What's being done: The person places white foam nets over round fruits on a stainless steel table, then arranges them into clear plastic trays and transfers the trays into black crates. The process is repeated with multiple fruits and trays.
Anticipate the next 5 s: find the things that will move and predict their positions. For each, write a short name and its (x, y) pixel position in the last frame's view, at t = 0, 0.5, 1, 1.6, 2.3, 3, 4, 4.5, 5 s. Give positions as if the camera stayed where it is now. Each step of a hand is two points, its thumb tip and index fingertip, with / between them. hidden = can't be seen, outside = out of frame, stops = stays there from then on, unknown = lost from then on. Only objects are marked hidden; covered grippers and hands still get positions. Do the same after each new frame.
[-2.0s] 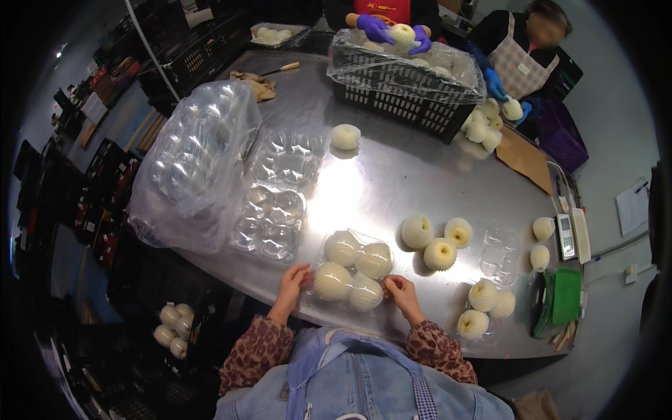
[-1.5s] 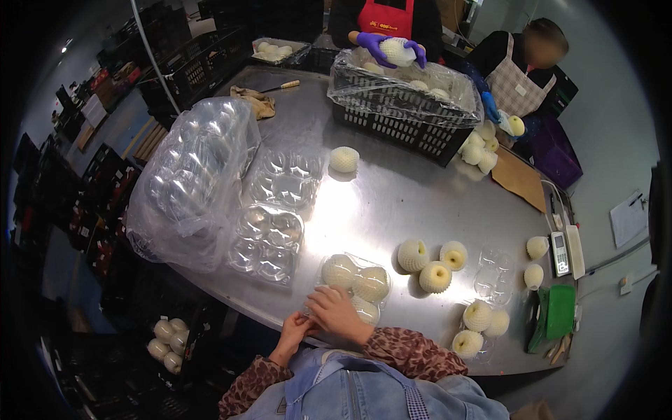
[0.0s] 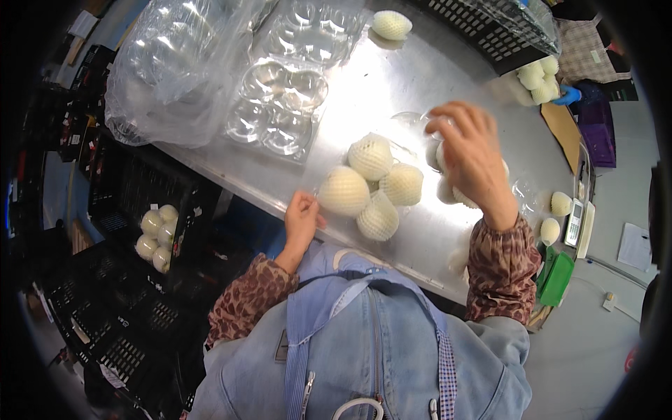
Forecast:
clear plastic clamshell tray of pears: (372, 187) (366, 200) (366, 200) (366, 200) (366, 200) (366, 200) (366, 200) (366, 200) (370, 191)
pale pear in white foam net: (371, 156) (353, 158) (361, 164) (346, 174) (331, 219) (349, 192) (355, 161) stops
left hand: (316, 204)/(314, 202) (294, 198)/(285, 184) (356, 161)/(344, 144) (339, 186)/(335, 144) (328, 203)/(345, 183) (352, 200)/(346, 161) (345, 197)/(315, 161) (346, 196)/(318, 165) (339, 192)/(322, 165)
right hand: (457, 136)/(442, 122) (341, 175)/(364, 143) (357, 186)/(373, 150) (399, 174)/(391, 161) (389, 176)/(369, 171) (387, 181)/(393, 178) (349, 179)/(372, 138) (348, 176)/(364, 136) (421, 144)/(433, 147)

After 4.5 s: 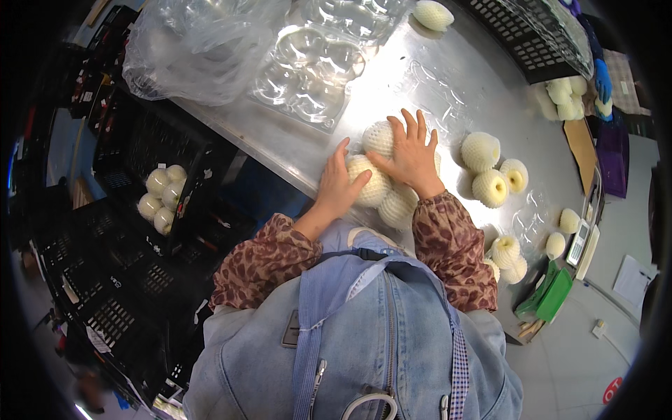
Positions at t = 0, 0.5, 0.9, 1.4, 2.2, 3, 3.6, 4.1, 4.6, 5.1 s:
clear plastic clamshell tray of pears: (388, 176) (393, 173) (393, 171) (391, 170) (390, 171) (394, 176) (180, 177) (159, 168) (186, 172) (176, 170)
pale pear in white foam net: (382, 142) (384, 143) (384, 143) (384, 143) (384, 143) (388, 139) (169, 129) hidden hidden hidden
left hand: (369, 174)/(343, 139) (362, 169)/(346, 140) (318, 150)/(330, 142) (333, 188)/(334, 183) (333, 185)/(334, 186) (347, 154)/(360, 147) (170, 200)/(174, 172) (157, 163)/(154, 162) (190, 159)/(181, 165) (186, 157)/(163, 148)
right hand: (373, 154)/(395, 117) (448, 136)/(457, 141) (447, 161)/(453, 139) (416, 221)/(415, 212) (405, 217)/(407, 214) (426, 184)/(421, 177) (257, 180)/(252, 171) (279, 156)/(282, 154) (335, 135)/(340, 131) (360, 102)/(368, 107)

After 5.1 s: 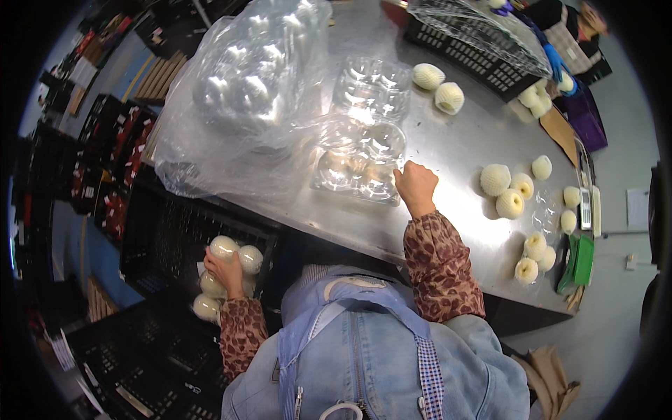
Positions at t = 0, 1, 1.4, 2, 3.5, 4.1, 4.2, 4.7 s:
empty clear plastic clamshell tray: (365, 131) (439, 199) (437, 193) (440, 186) stops
clear plastic clamshell tray of pears: (537, 252) (537, 252) (537, 252) (537, 252) (537, 252) (532, 258) (529, 256) (514, 258)
pale pear in white foam net: (509, 204) (509, 204) (509, 204) (509, 204) (508, 209) (494, 221) (503, 225) (507, 232)
left hand: (235, 253)/(207, 246) (226, 253)/(200, 248) (223, 252)/(198, 250) (212, 238)/(191, 240) (499, 209)/(477, 197) (477, 222)/(467, 209) (484, 226)/(476, 213) (492, 234)/(477, 217)
right hand: (399, 172)/(406, 175) (464, 231)/(463, 225) (455, 231)/(456, 228) (469, 230)/(472, 228) (544, 247)/(543, 244) (532, 241)/(524, 240) (530, 239)/(522, 238) (539, 236)/(539, 232)

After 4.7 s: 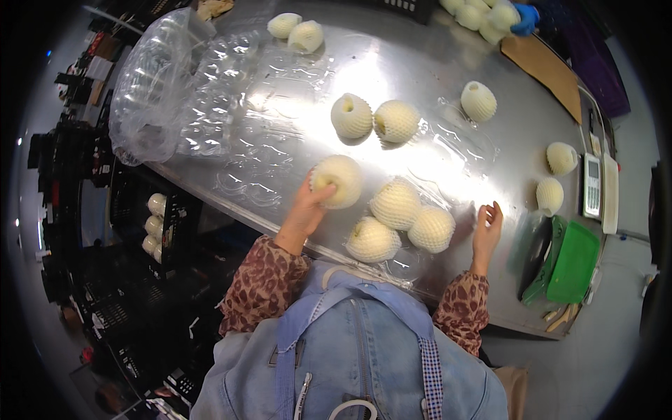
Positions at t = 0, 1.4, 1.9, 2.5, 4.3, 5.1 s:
pale pear in white foam net: (336, 182) (310, 182) stops
pale pear in white foam net: (284, 25) (301, 25) (273, 13) (260, 70) (281, 175) (312, 244)
pale pear in white foam net: (306, 37) (306, 37) (312, 32) (400, 76) (390, 86) (390, 86)
pale pear in white foam net: hidden (310, 81) (359, 78) stops
left hand: (331, 185)/(329, 165) (306, 34)/(299, 16) (262, 2)/(280, 8) (246, 58)/(270, 50) (269, 212)/(282, 126) (297, 269)/(318, 184)
right hand: (482, 207)/(489, 202) (312, 99)/(323, 78) (316, 50)/(329, 22) (403, 92)/(411, 64) (345, 151)/(327, 149) (327, 152)/(318, 157)

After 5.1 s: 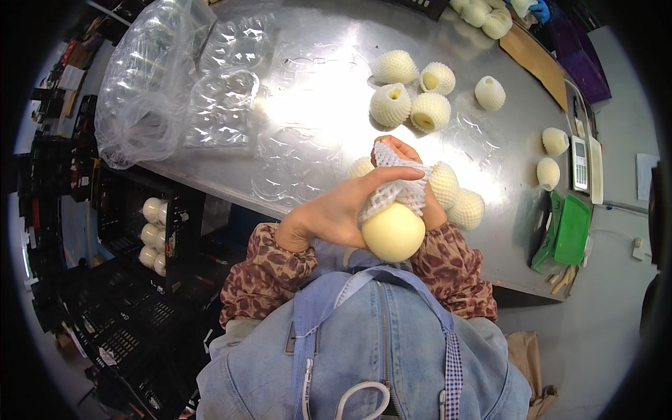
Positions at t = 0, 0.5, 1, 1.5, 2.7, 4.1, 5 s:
clear plastic clamshell tray of pears: (449, 199) (449, 199) (449, 199) (449, 199) (449, 199) (449, 199) (446, 215)
pale pear in white foam net: (394, 228) (335, 152) (356, 167) (366, 155) (383, 176) (438, 237) (461, 240)
left hand: (385, 256)/(417, 167) (292, 166)/(347, 115) (348, 183)/(354, 119) (387, 180)/(350, 116) (395, 181)/(381, 144) (415, 240)/(435, 206) (428, 219)/(410, 179)
right hand: (392, 138)/(380, 143) (368, 148)/(355, 144) (400, 147)/(396, 135) (405, 175)/(412, 165) (430, 180)/(421, 157) (428, 248)/(459, 228) (505, 193)/(510, 184)

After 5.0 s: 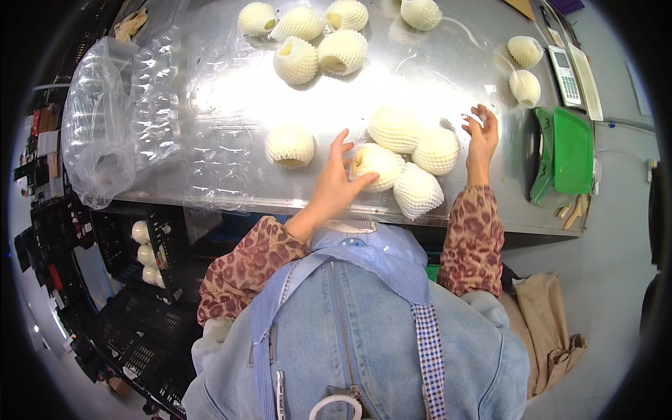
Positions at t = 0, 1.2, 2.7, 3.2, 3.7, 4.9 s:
clear plastic clamshell tray of pears: (406, 160) (398, 153) (400, 152) (426, 161) (350, 195) (137, 229)
pale pear in white foam net: (418, 191) (418, 191) (418, 191) (477, 184) (411, 220) (139, 242)
left hand: (371, 170)/(342, 131) (340, 174)/(341, 175) (359, 137)/(358, 139) (341, 152)/(347, 148) (273, 217)/(266, 222) (123, 280)/(121, 258)
right hand: (472, 119)/(477, 107) (428, 203)/(427, 205) (439, 159)/(436, 160) (472, 162)/(486, 149) (406, 177)/(433, 170) (156, 202)/(158, 201)

